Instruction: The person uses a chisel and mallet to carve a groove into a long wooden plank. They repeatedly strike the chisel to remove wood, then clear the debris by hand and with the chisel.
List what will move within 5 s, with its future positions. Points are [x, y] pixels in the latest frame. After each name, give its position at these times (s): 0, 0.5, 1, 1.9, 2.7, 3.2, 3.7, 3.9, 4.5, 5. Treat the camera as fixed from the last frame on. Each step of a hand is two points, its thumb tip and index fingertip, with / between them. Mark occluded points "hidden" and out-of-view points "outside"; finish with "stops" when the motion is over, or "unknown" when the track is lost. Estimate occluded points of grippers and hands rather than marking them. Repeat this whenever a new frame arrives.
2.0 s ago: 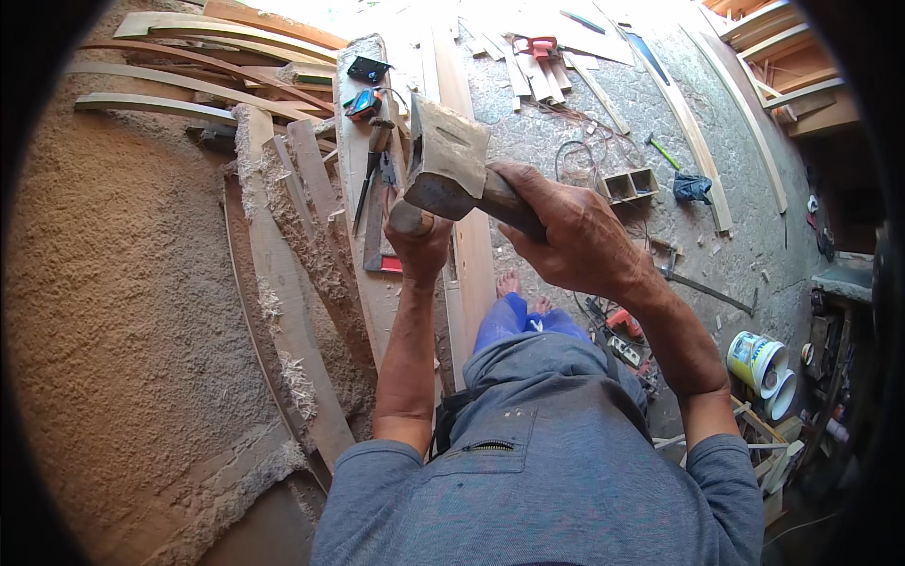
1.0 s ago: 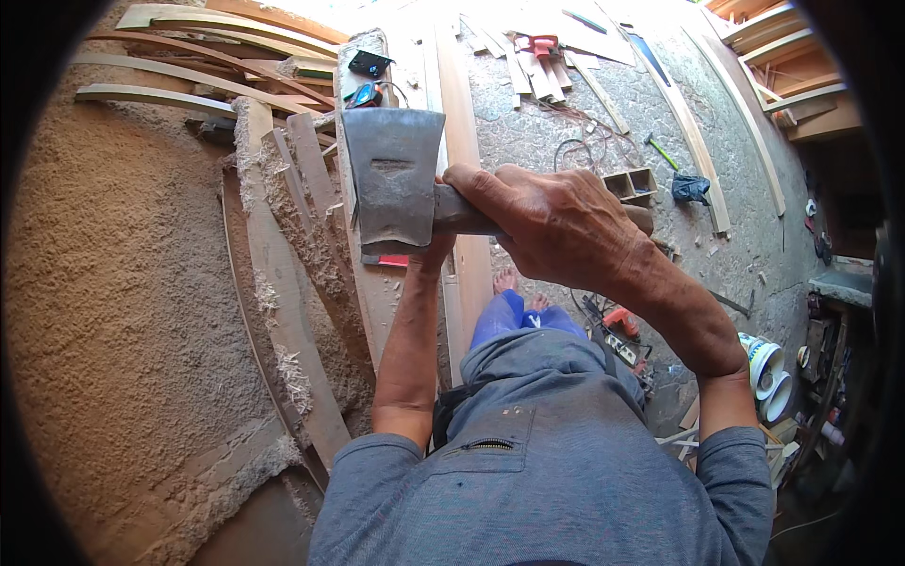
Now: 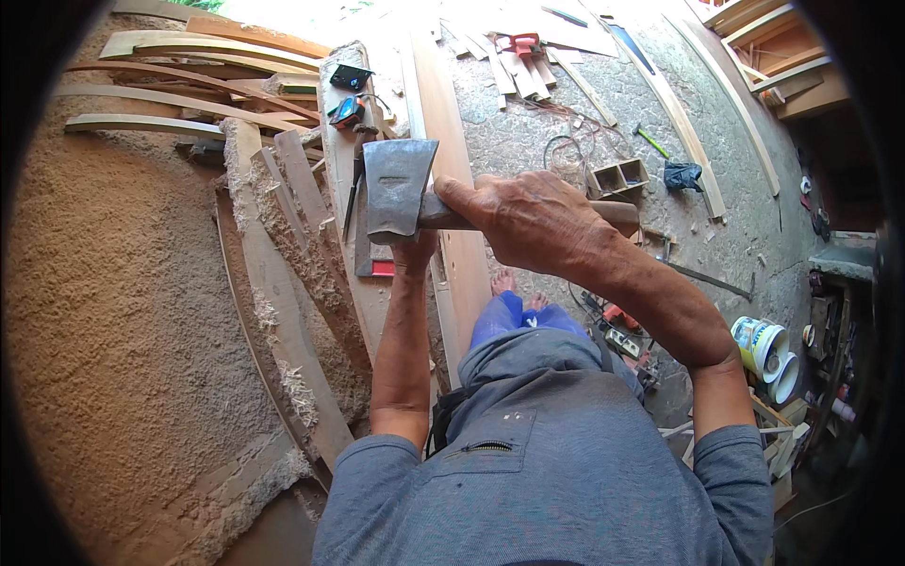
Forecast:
hatchet with wooden handle: [431, 208] [468, 196] [507, 197] [430, 228] [495, 223] [440, 240] [470, 221] [495, 233] [455, 227] [430, 233]
wide chisel with light wooden handle: hidden [398, 223] [399, 220] hidden [402, 238] [395, 221] [390, 205] [401, 233] [382, 224] [407, 253]
left hand: [433, 196]/[423, 187] [439, 200]/[419, 189] [428, 197]/[418, 204] [441, 216]/[431, 208] [433, 215]/[421, 220] [440, 225]/[426, 212] [423, 201]/[414, 200] [427, 210]/[418, 212] [421, 210]/[412, 207] [447, 233]/[427, 217]
right hand: [487, 220]/[455, 190] [506, 231]/[477, 177] [522, 236]/[508, 178] [482, 233]/[445, 200] [522, 261]/[500, 206] [497, 244]/[454, 211] [505, 258]/[476, 207] [517, 264]/[499, 213] [499, 255]/[464, 205] [492, 252]/[436, 211]

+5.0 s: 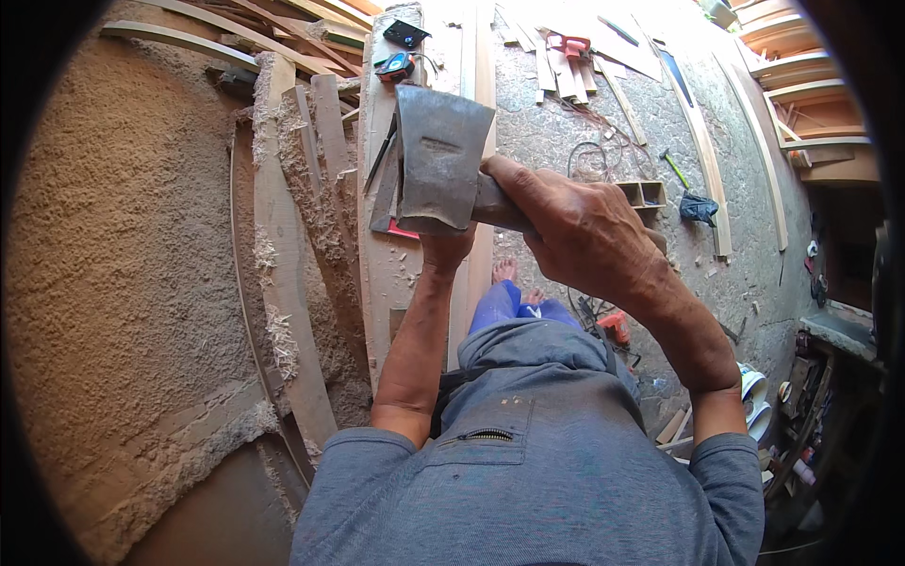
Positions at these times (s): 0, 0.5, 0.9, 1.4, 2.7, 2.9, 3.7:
hatchet with wooden handle: [478, 192] [504, 215] [531, 217] [522, 218] [494, 228] [508, 215] [535, 219]
wide chisel with light wooden handle: [438, 213] [460, 250] [436, 199] [438, 221] [457, 260] [417, 192] [429, 236]
left hand: [478, 204]/[462, 183] [488, 218]/[479, 206] [468, 182]/[457, 186] [477, 209]/[458, 209] [488, 227]/[477, 211] [457, 194]/[449, 194] [466, 218]/[453, 225]
right hand: [535, 225]/[491, 172] [549, 244]/[519, 197] [550, 254]/[539, 203] [541, 255]/[528, 202] [542, 254]/[512, 208] [536, 259]/[520, 205] [546, 261]/[539, 205]

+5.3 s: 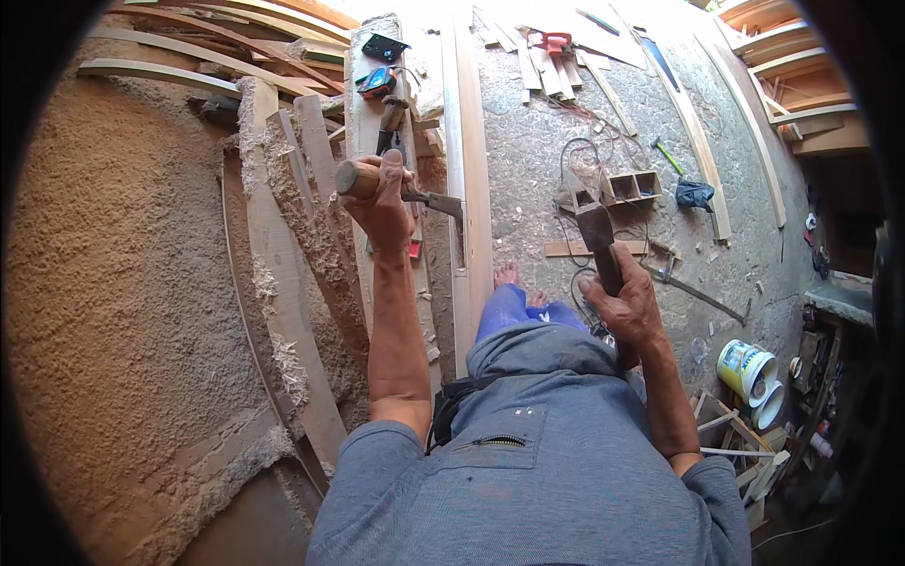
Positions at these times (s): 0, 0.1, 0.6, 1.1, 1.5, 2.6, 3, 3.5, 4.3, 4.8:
hatchet with wooden handle: [598, 236] [597, 233] [592, 233] [537, 194] [437, 132] [473, 157] [527, 177] [490, 172] [462, 180] [509, 183]
wide chisel with light wooden handle: [393, 188] [390, 183] [387, 182] [401, 165] [437, 198] [407, 163] [402, 178] stops
left hand: [397, 152]/[385, 160] [395, 152]/[384, 158] [388, 148]/[385, 158] [414, 135]/[411, 141] [428, 143]/[412, 132] [428, 139]/[419, 142] [421, 149]/[418, 159] [426, 162]/[417, 165] [454, 171]/[429, 159] [422, 153]/[417, 164]
right hand: [585, 285]/[593, 240] [584, 280]/[593, 237] [579, 277]/[588, 235] [549, 232]/[543, 179] [494, 168]/[449, 112] [509, 194]/[491, 150] [542, 218]/[535, 166] [528, 209]/[505, 154] [519, 199]/[477, 155] [537, 223]/[520, 169]

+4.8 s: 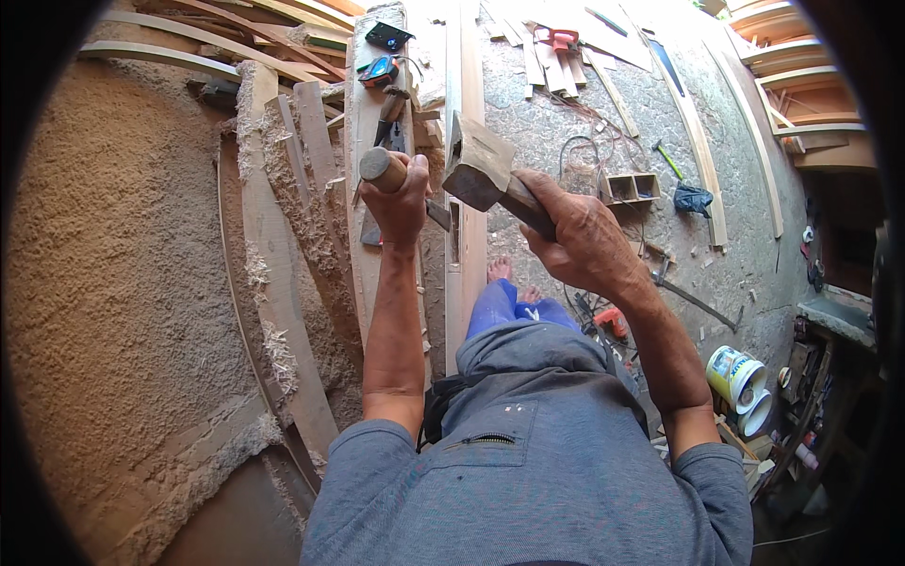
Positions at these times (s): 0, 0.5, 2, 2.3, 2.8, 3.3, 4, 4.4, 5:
hatchet with wooden handle: [506, 190] [494, 191] [473, 179] [449, 199] [492, 187] [459, 194] [472, 201] [485, 203] [438, 218]
wide chisel with light wooden handle: [396, 184] [406, 187] [434, 223] [422, 210] [400, 187] [396, 199] [401, 182] [404, 208] [400, 211]
left hand: [418, 153]/[413, 164] [434, 171]/[424, 165] [440, 178]/[428, 172] [438, 191]/[419, 176] [428, 169]/[417, 174] [431, 187]/[418, 174] [434, 177]/[423, 173] [438, 191]/[421, 192] [442, 213]/[426, 194]
right hand: [533, 231]/[518, 176] [532, 229]/[507, 170] [521, 218]/[488, 159] [511, 221]/[470, 180] [521, 231]/[501, 174] [504, 226]/[470, 170] [509, 237]/[482, 183] [519, 242]/[496, 188] [510, 244]/[467, 199]

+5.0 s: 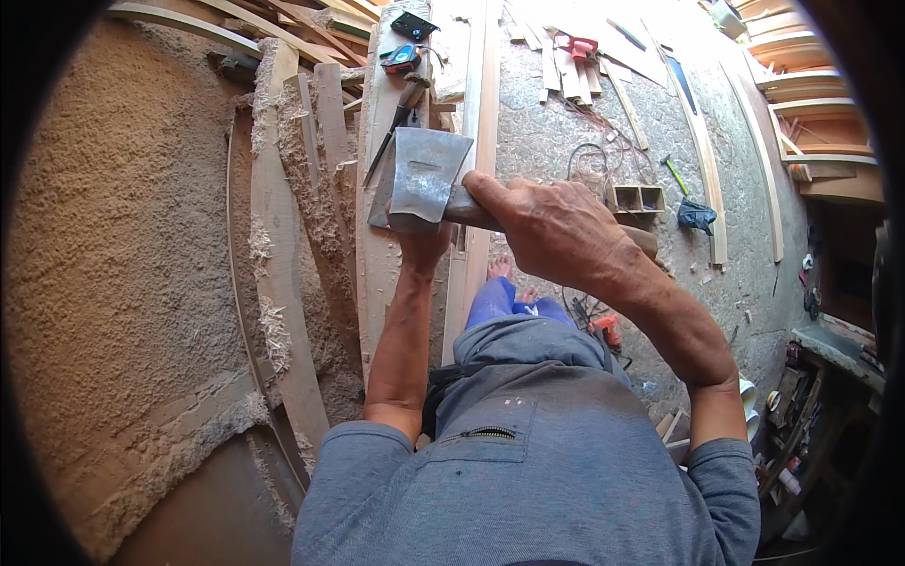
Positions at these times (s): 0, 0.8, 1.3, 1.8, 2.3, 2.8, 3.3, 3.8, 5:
hatchet with wooden handle: [455, 201] [484, 199] [453, 215] [490, 208] [456, 212] [458, 207] [473, 215] [450, 228] [613, 273]
wide chisel with light wooden handle: [416, 193] [410, 197] [409, 204] [409, 211] [401, 218] [393, 224] [389, 203] hidden [371, 387]
left hand: [457, 201]/[443, 180] [444, 189]/[434, 180] [453, 205]/[441, 190] [445, 199]/[428, 197] [446, 210]/[429, 193] [437, 218]/[426, 206] [411, 189]/[402, 187] [451, 235]/[432, 215] [388, 373]/[376, 357]
right hand: [523, 234]/[486, 186] [523, 237]/[496, 179] [508, 236]/[472, 193] [521, 249]/[500, 193] [509, 242]/[465, 181] [506, 243]/[472, 194] [508, 255]/[482, 199] [494, 253]/[453, 200] [614, 298]/[618, 285]

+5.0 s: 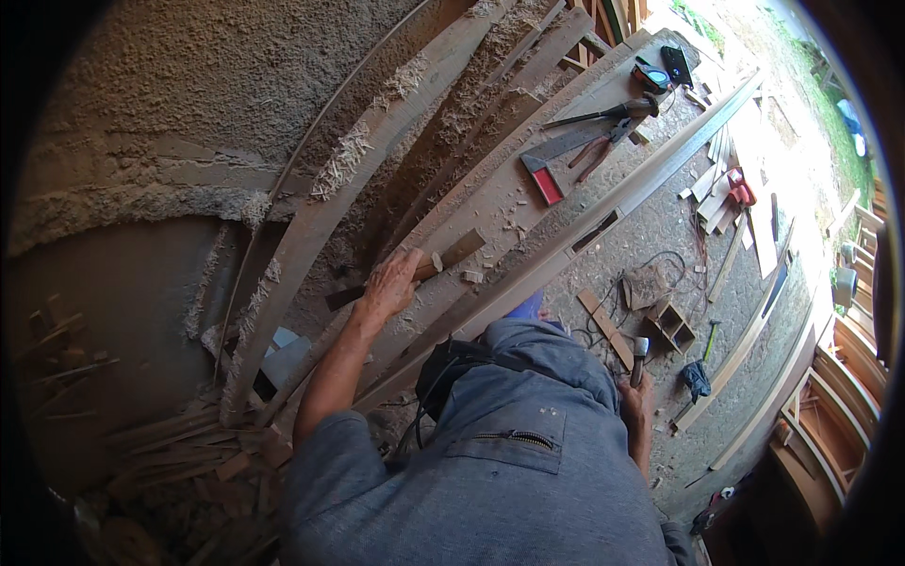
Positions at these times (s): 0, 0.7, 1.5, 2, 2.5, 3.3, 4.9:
hatchet with wooden handle: [638, 364] [619, 363] [620, 376] [623, 353] [628, 343] [738, 241] [745, 185]
wide chisel with light wooden handle: [389, 280] [362, 338] hidden hidden hidden hidden hidden
narrow chisel with long olive-brown handle: [452, 255] [452, 255] [634, 149] [639, 174] [643, 177] [606, 172] [645, 190]
left hand: [413, 281]/[417, 260] [418, 324]/[406, 295] [645, 160]/[630, 152] [658, 190]/[644, 176] [656, 190]/[644, 174] [619, 178]/[604, 160] [661, 202]/[649, 193]
right hand: [623, 381]/[632, 374] [602, 381]/[609, 380] [599, 388]/[603, 383] [602, 367]/[608, 363] [606, 359]/[612, 355] [702, 260]/[732, 231] [722, 192]/[732, 177]

